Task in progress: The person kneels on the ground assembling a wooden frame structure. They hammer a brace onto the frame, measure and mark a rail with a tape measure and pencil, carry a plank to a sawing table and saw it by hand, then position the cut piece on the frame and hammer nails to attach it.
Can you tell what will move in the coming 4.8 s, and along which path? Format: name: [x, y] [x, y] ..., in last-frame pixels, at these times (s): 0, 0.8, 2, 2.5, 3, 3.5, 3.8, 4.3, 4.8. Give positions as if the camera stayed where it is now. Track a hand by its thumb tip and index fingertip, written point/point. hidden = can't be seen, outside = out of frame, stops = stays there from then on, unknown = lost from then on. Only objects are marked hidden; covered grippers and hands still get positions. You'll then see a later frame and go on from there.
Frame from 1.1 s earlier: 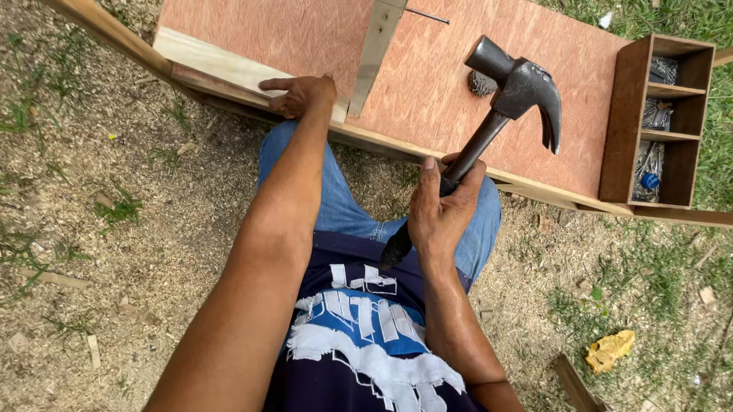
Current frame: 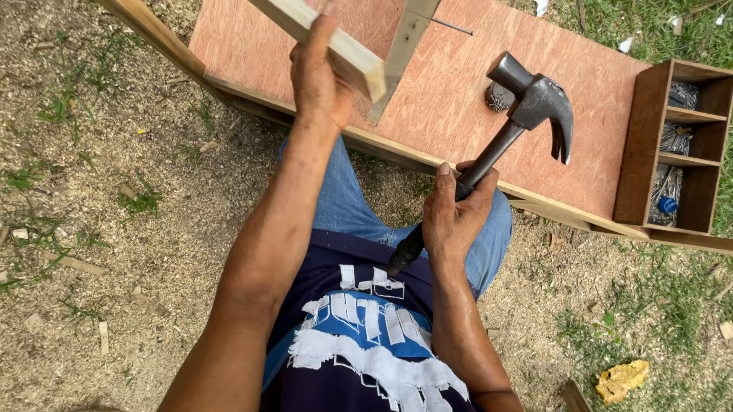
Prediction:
claw hammer with black grip: [497, 147] [496, 147] [514, 137] [495, 58] [540, 115] [510, 124] [510, 131] [550, 160] [559, 166]
pale wooden plank: [312, 32] [338, 13] outside outside outside outside outside outside outside
left hand: [326, 20]/[322, 22] outside outside outside outside [409, 48]/outside [396, 27]/outside [397, 28]/outside [391, 28]/outside
right hand: [445, 166]/[458, 172] [445, 164]/[459, 169] [454, 157]/[469, 162] [485, 74]/[509, 41] [469, 127]/[491, 125] [452, 144]/[470, 147] [455, 149]/[471, 152] [488, 161]/[504, 164] [502, 161]/[513, 168]

